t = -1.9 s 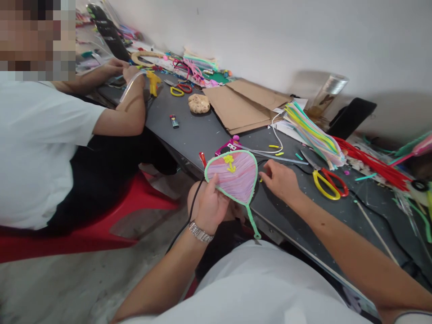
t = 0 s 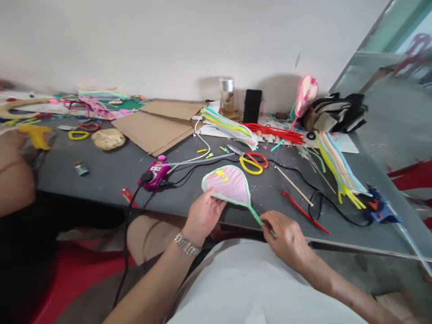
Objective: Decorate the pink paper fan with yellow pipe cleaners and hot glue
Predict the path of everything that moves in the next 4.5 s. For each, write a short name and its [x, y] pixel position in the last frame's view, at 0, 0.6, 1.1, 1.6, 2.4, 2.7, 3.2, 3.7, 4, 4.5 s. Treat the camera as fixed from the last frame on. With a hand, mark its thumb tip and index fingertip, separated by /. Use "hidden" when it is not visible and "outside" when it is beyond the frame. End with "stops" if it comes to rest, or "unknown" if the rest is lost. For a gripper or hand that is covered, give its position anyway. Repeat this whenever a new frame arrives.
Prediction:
pink fan with green rim and handle: [227, 184] [229, 187] [228, 187] [229, 186] [230, 187] [229, 189] [230, 186] [240, 164] [239, 167] [229, 177]
left hand: [217, 187]/[220, 177] [226, 207]/[228, 190] [232, 208]/[228, 188] [235, 207]/[228, 187] [226, 193]/[221, 181] [222, 194]/[218, 179] [197, 185]/[200, 176] [188, 183]/[193, 179] [193, 183]/[199, 182] [211, 166]/[210, 164]
right hand: [268, 224]/[262, 225] [244, 197]/[236, 194] [233, 191]/[227, 184] [235, 191]/[231, 187] [238, 188]/[230, 187] [257, 184]/[251, 184] [267, 206]/[269, 213] [269, 201]/[268, 203] [267, 203]/[266, 206] [261, 215]/[261, 216]

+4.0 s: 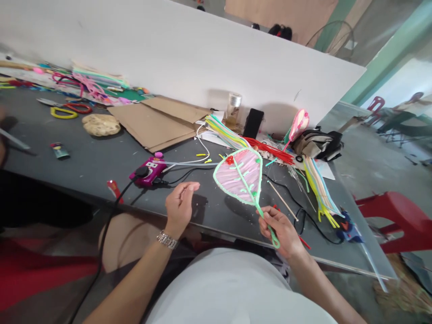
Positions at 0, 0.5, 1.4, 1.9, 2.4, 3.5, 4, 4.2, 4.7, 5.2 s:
pink fan with green rim and handle: [240, 176] [232, 184] [311, 159] [350, 166] [285, 173] [225, 189] [223, 188] [222, 190] [225, 189] [228, 187]
left hand: [193, 185]/[197, 185] [217, 171]/[216, 170] [229, 215]/[220, 198] [245, 211]/[236, 191] [242, 202]/[238, 212] [244, 228]/[243, 210] [240, 221]/[239, 204] [229, 202]/[229, 186] [231, 197]/[226, 178] [215, 183]/[214, 174]
right hand: [263, 213]/[260, 216] [257, 224]/[254, 226] [320, 211]/[315, 210] [344, 221]/[343, 221] [293, 222]/[295, 221] unknown

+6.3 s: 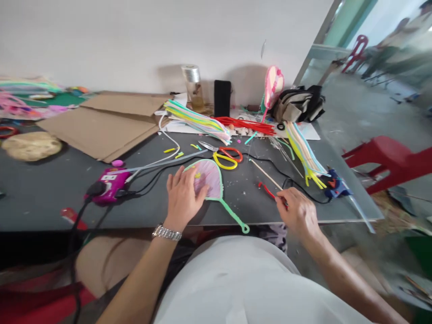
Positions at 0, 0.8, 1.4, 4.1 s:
red pipe cleaner: [273, 195] [266, 181] [261, 151] [260, 139]
right hand: [278, 197]/[276, 199] [268, 185]/[264, 185] [265, 157]/[264, 160] [331, 176]/[329, 169]

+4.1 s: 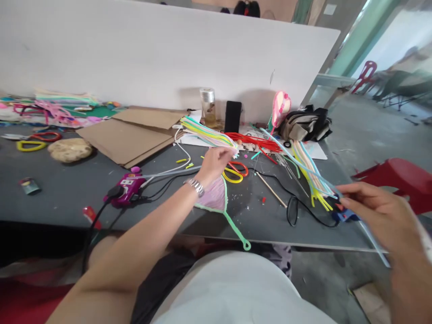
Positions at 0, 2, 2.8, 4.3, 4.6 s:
light blue pipe cleaner: [300, 162] [247, 250] [257, 221] [258, 248] [253, 251]
long translucent glue stick: [170, 174] [170, 174] [163, 173] [221, 225] [217, 220]

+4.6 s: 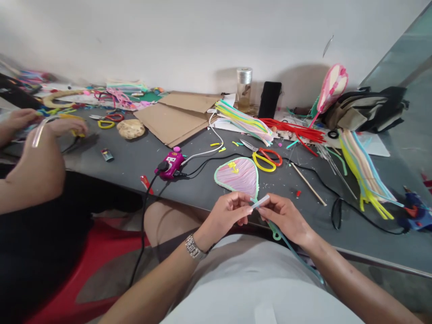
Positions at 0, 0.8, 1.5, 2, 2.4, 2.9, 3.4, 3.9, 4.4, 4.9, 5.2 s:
light blue pipe cleaner: [289, 243] [291, 248] [253, 211] [250, 210] [250, 210] [251, 206] [251, 223] [243, 228] [239, 217] [237, 214] [239, 219]
long translucent glue stick: [255, 205] [258, 203] [253, 203] [248, 205] [246, 205] [244, 202] [247, 225] [241, 232] [238, 221] [228, 214] [225, 223]
left hand: [257, 208]/[254, 206] [259, 206]/[255, 211] [257, 207]/[249, 208] [255, 209]/[246, 210] [254, 209]/[249, 213] [248, 205]/[247, 207] [246, 227]/[249, 232] [241, 231]/[240, 233] [237, 218]/[235, 221] [231, 213]/[232, 217] [234, 220]/[234, 225]
right hand: [257, 208]/[259, 213] [254, 210]/[258, 212] [253, 215]/[253, 218] [252, 214]/[251, 219] [253, 215]/[252, 219] [263, 211]/[260, 221] [255, 214]/[255, 219] [238, 226]/[245, 222] [235, 220]/[244, 220] [249, 218]/[246, 229] [246, 213]/[247, 226]

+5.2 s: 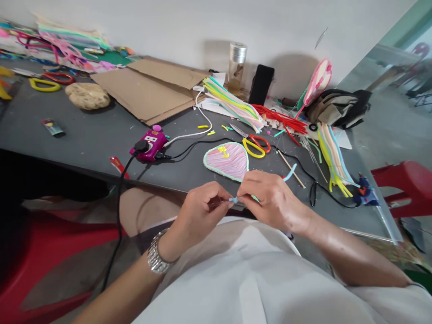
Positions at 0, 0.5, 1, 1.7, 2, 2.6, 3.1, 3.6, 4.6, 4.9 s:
light blue pipe cleaner: [235, 200] [240, 207] [226, 187] [232, 205] [232, 208] [225, 196] [232, 209] [231, 208] [221, 189] [225, 195]
long translucent glue stick: [231, 201] [246, 206] [230, 183] [227, 205] [240, 207] [232, 192] [241, 207] [240, 205] [229, 185] [232, 192]
left hand: [230, 201]/[230, 206] [239, 211]/[234, 215] [225, 191]/[219, 194] [228, 206]/[226, 211] [229, 210]/[225, 213] [222, 197]/[218, 202] [227, 212]/[223, 217] [227, 211]/[224, 214] [219, 192]/[214, 196] [219, 198]/[217, 203]
right hand: [243, 194]/[243, 205] [238, 206]/[242, 203] [238, 196]/[235, 202] [238, 196]/[240, 206] [229, 204]/[236, 203] [243, 198]/[239, 207] [231, 203]/[238, 203] [228, 205]/[232, 201] [231, 198]/[227, 204] [240, 194]/[237, 204]

